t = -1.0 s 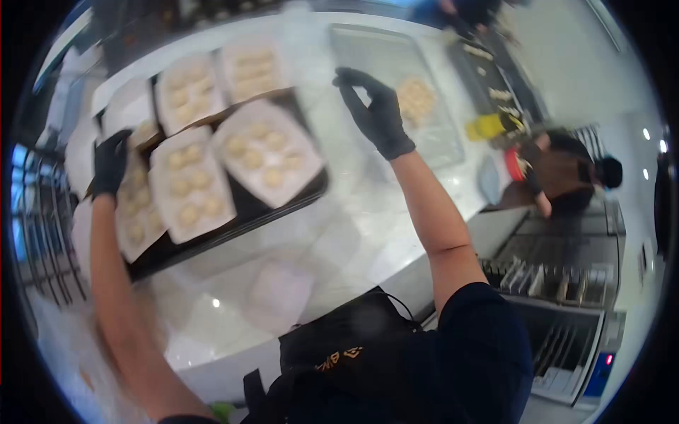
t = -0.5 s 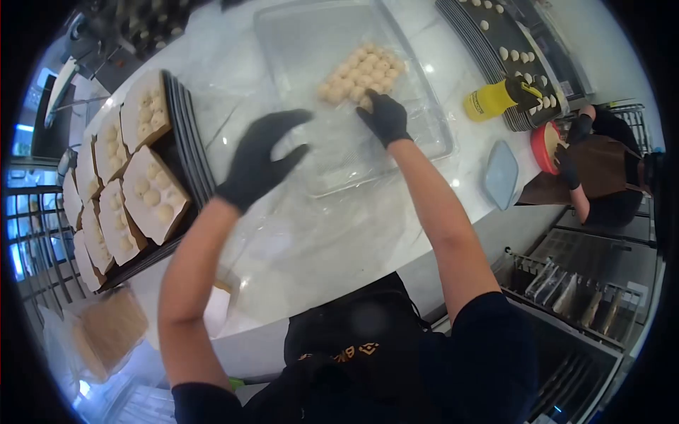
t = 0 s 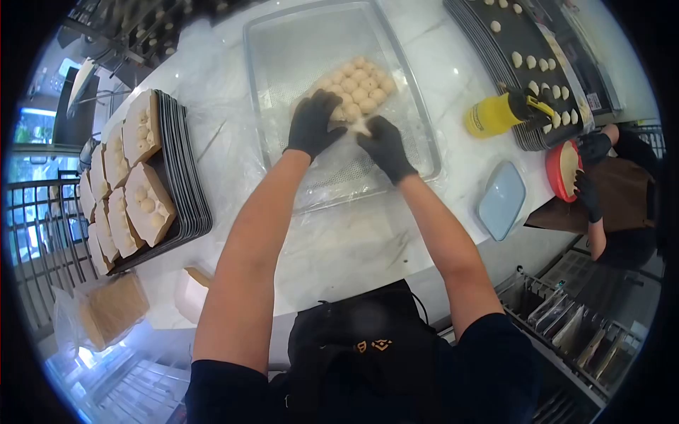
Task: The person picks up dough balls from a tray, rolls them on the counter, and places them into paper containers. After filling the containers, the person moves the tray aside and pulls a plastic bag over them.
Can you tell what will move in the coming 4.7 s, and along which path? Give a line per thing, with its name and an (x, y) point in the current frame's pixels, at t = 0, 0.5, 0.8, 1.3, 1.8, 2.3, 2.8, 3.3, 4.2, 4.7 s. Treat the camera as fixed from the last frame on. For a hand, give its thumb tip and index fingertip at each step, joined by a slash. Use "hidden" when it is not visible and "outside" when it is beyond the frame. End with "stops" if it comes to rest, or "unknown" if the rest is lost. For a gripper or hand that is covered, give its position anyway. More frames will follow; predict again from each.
small pale dough ball: (361, 126) (382, 114) (355, 107) hidden hidden hidden hidden (363, 260) hidden hidden
small pale dough ball: hidden hidden hidden (278, 133) (283, 175) (275, 290) (257, 306) (257, 298) hidden hidden
small clump of dough balls: (332, 106) (332, 108) (330, 106) (296, 122) stops
left hand: (340, 120)/(341, 99) (341, 123)/(337, 105) (342, 118)/(334, 100) (276, 135)/(272, 128) (266, 174)/(274, 165) (282, 292)/(277, 277) (261, 303)/(257, 292) (262, 289)/(261, 278) (295, 286)/(294, 277) (298, 312)/(299, 307)
right hand: (353, 137)/(364, 130) (376, 119)/(389, 105) (344, 103)/(341, 96) (343, 86)/(342, 77) (293, 130)/(294, 112) (367, 272)/(360, 265) (341, 282)/(334, 269) (355, 257)/(358, 245) (328, 266)/(324, 257) (334, 283)/(329, 274)

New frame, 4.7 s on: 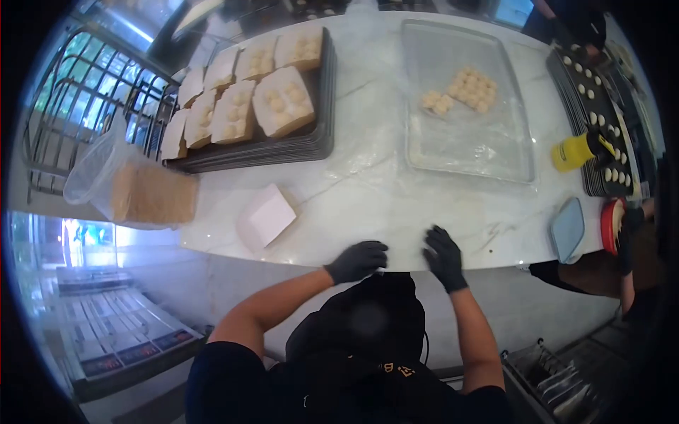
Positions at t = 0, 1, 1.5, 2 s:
left hand: (387, 262)/(390, 257) (395, 241)/(394, 239) (355, 236)/(353, 235) (389, 230)/(386, 229)
right hand: (428, 248)/(430, 234) (428, 228)/(431, 219) (448, 240)/(450, 232) (419, 213)/(427, 200)

